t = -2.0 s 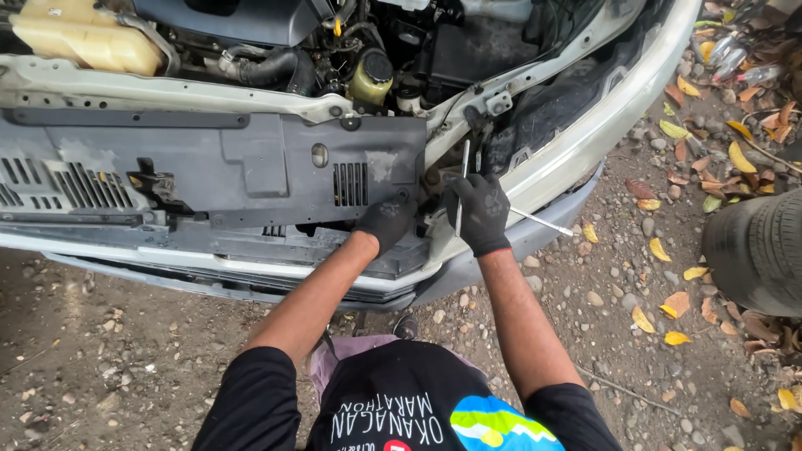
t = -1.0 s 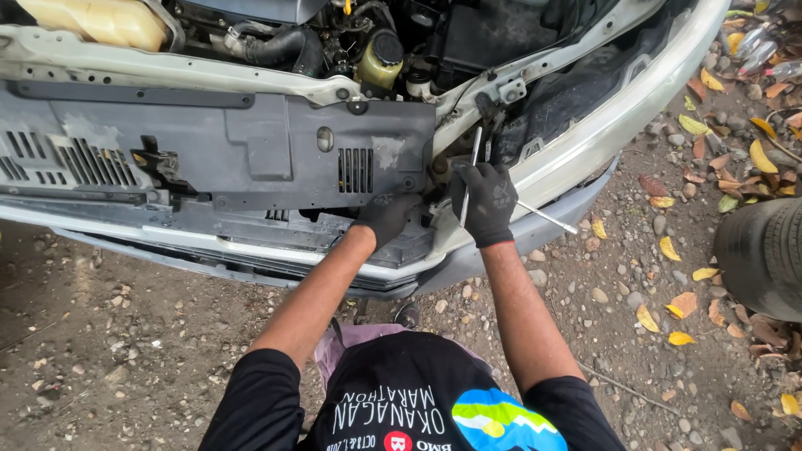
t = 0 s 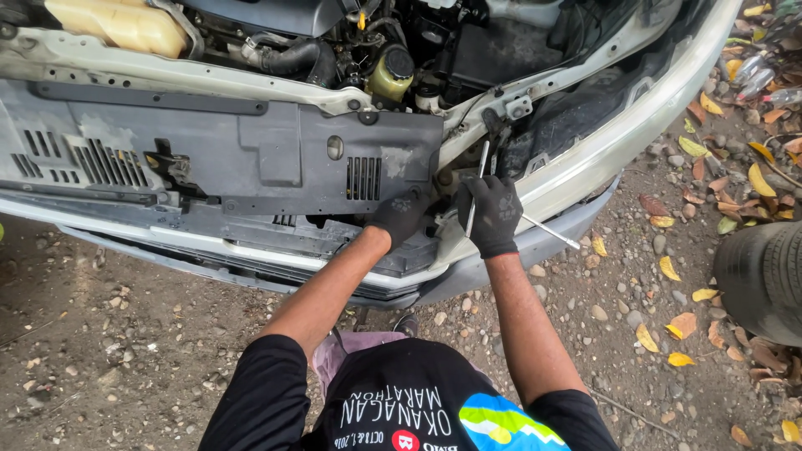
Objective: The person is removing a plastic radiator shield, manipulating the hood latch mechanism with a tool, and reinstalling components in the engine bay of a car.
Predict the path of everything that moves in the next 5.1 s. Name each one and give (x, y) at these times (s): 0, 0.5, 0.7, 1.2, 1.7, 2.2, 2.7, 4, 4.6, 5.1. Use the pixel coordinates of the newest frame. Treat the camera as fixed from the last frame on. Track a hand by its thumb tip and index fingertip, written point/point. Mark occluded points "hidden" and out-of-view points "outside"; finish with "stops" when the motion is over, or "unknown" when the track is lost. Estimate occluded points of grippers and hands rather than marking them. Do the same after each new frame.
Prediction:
metal T-handle socket wrench: (520, 215) (512, 215) (514, 219) (400, 157) (297, 98) (283, 81) (290, 72) (279, 83) stops
screwdriver-style clip pry tool: hidden hidden hidden hidden hidden hidden hidden (114, 193) (139, 177) (158, 180)
left hand: (421, 215)/(425, 206) (420, 217)/(425, 210) (426, 215)/(430, 210) (433, 213)/(434, 208) (422, 203)/(425, 205) (376, 232)/(382, 235) (341, 253)/(348, 254) (409, 228)/(413, 223) (145, 186)/(144, 168) (140, 182)/(145, 167)
right hand: (462, 185)/(465, 181) (458, 187)/(457, 182) (464, 185)/(465, 182) (334, 165)/(309, 142) (238, 92)/(217, 73) (248, 83)/(234, 68) (256, 75)/(246, 54) (419, 208)/(423, 199) (433, 193)/(436, 194) (433, 189)/(442, 184)

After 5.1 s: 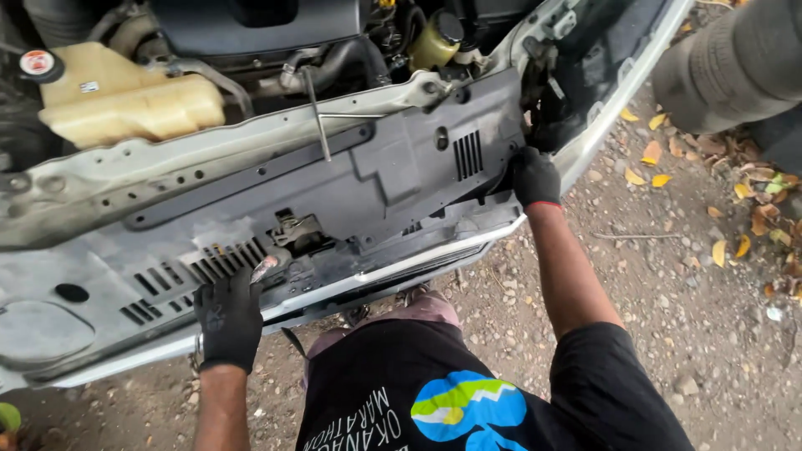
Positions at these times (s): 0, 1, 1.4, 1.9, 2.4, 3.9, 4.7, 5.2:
metal T-handle socket wrench: (353, 116) (353, 116) (353, 116) (356, 115) (372, 106) (232, 200) (208, 109) outside
screwdriver-style clip pry tool: (253, 277) (321, 272) (313, 197) hidden hidden (255, 268) (215, 191) (153, 358)
left hand: (258, 288)/(251, 270) (324, 282)/(317, 271) (321, 204)/(316, 197) (351, 112)/(348, 94) (344, 102)/(343, 105) (266, 261)/(258, 263) (228, 194)/(234, 188) (147, 372)/(147, 353)
right hand: (516, 159)/(521, 151) (521, 151)/(526, 156) (513, 157)/(522, 162) (514, 160)/(526, 161) (491, 143)/(496, 140) unknown

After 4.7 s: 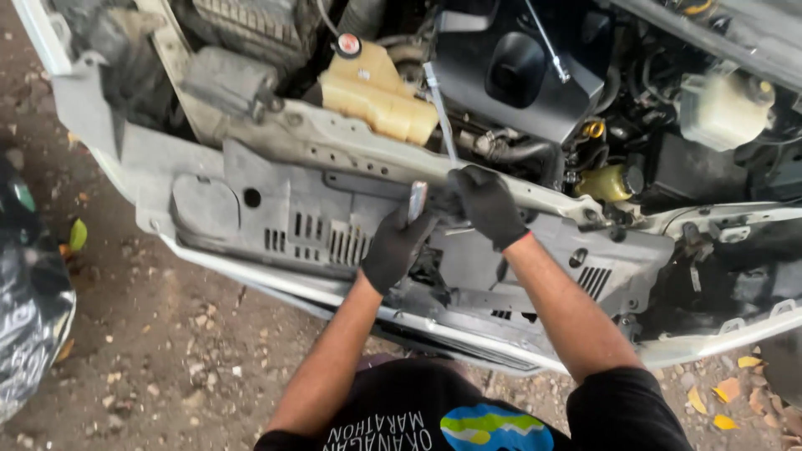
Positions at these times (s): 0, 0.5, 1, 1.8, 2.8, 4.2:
metal T-handle socket wrench: (451, 148) (516, 18) hidden hidden hidden hidden
screwdriver-style clip pry tool: (415, 208) (272, 296) (354, 306) (377, 339) (370, 321) (371, 315)
left hand: (431, 219)/(434, 216) (280, 310)/(286, 294) (340, 318)/(349, 309) (389, 303)/(393, 306) (367, 284)/(377, 267) (378, 278)/(388, 269)
right hand: (454, 172)/(453, 179) (528, 33)/(531, 31) (357, 305)/(350, 260) (381, 353)/(365, 340) (367, 334)/(358, 334) (372, 318)/(368, 326)

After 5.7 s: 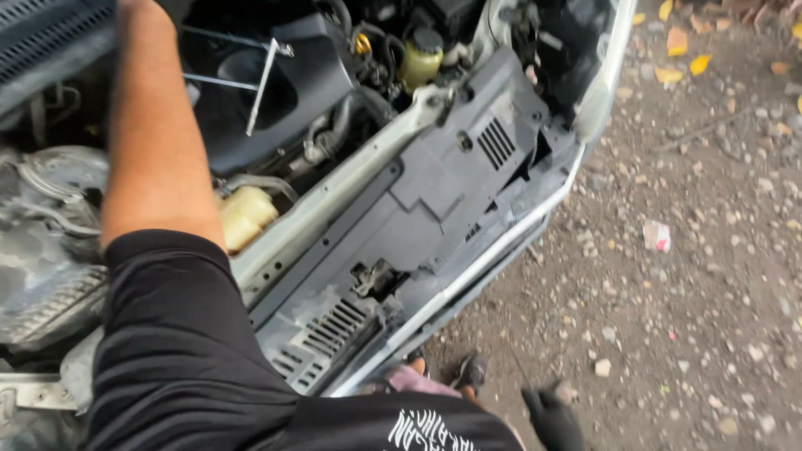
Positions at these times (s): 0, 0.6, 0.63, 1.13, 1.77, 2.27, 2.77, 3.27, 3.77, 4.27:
gray plastic radiator shield: (382, 251) (381, 266) (376, 266) (367, 357) outside outside outside outside outside outside
screwdriver-style clip pry tool: (526, 386) (487, 348) (484, 345) (439, 301) outside outside outside outside outside outside
left hand: (349, 71)/(330, 31) (378, 271)/(352, 227) (375, 266)/(349, 227) (366, 394)/(328, 381) outside outside outside outside outside outside
right hand: (525, 394)/(528, 403) (476, 264)/(469, 271) (476, 259)/(468, 268) (441, 296)/(427, 309) outside outside outside outside outside outside

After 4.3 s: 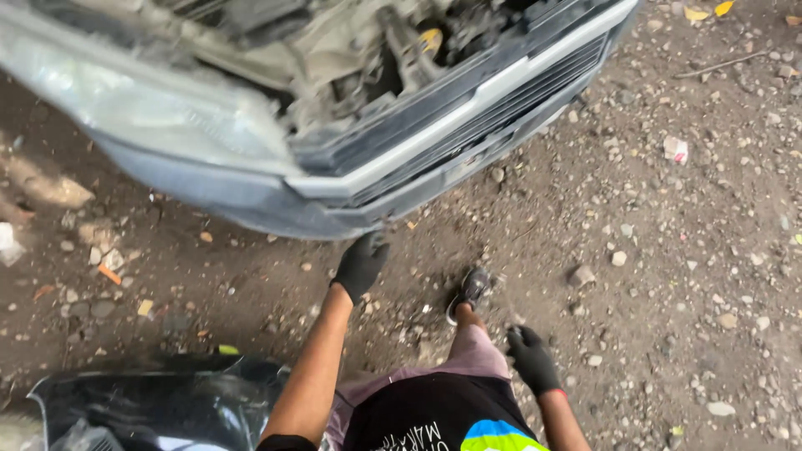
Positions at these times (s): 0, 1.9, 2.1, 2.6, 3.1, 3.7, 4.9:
left hand: (386, 246)/(380, 239) (496, 193)/(491, 200) (499, 128)/(490, 137) outside (409, 23)/(381, 13) (305, 43)/(297, 39) (312, 50)/(308, 53)
right hand: (511, 332)/(510, 327) outside outside outside outside outside outside

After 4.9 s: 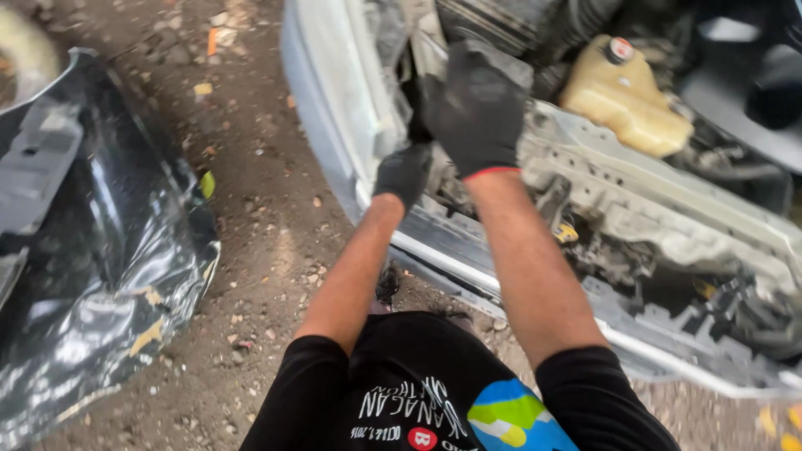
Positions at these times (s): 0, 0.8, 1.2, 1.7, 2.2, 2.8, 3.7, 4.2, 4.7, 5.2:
metal T-handle socket wrench: (432, 119) (447, 145) (458, 140) (461, 167) (461, 154) (439, 177) (449, 188) (451, 171) (464, 210) (464, 213)
left hand: (428, 159)/(428, 154) (436, 166)/(432, 162) (429, 184)/(432, 172) (441, 184)/(437, 180) (447, 189)/(454, 179) (448, 188)/(462, 176) (453, 190)/(452, 181) (438, 188)/(448, 189) (441, 200)/(448, 191) (432, 193)/(434, 197)
right hand: (420, 79)/(454, 46) (473, 83)/(443, 94) (424, 120)/(421, 103) (449, 130)/(458, 118) (462, 122)/(459, 132) (466, 159)/(484, 137) (488, 177)/(470, 159) (450, 146)/(461, 130) (475, 205)/(502, 171) (477, 199)/(466, 194)

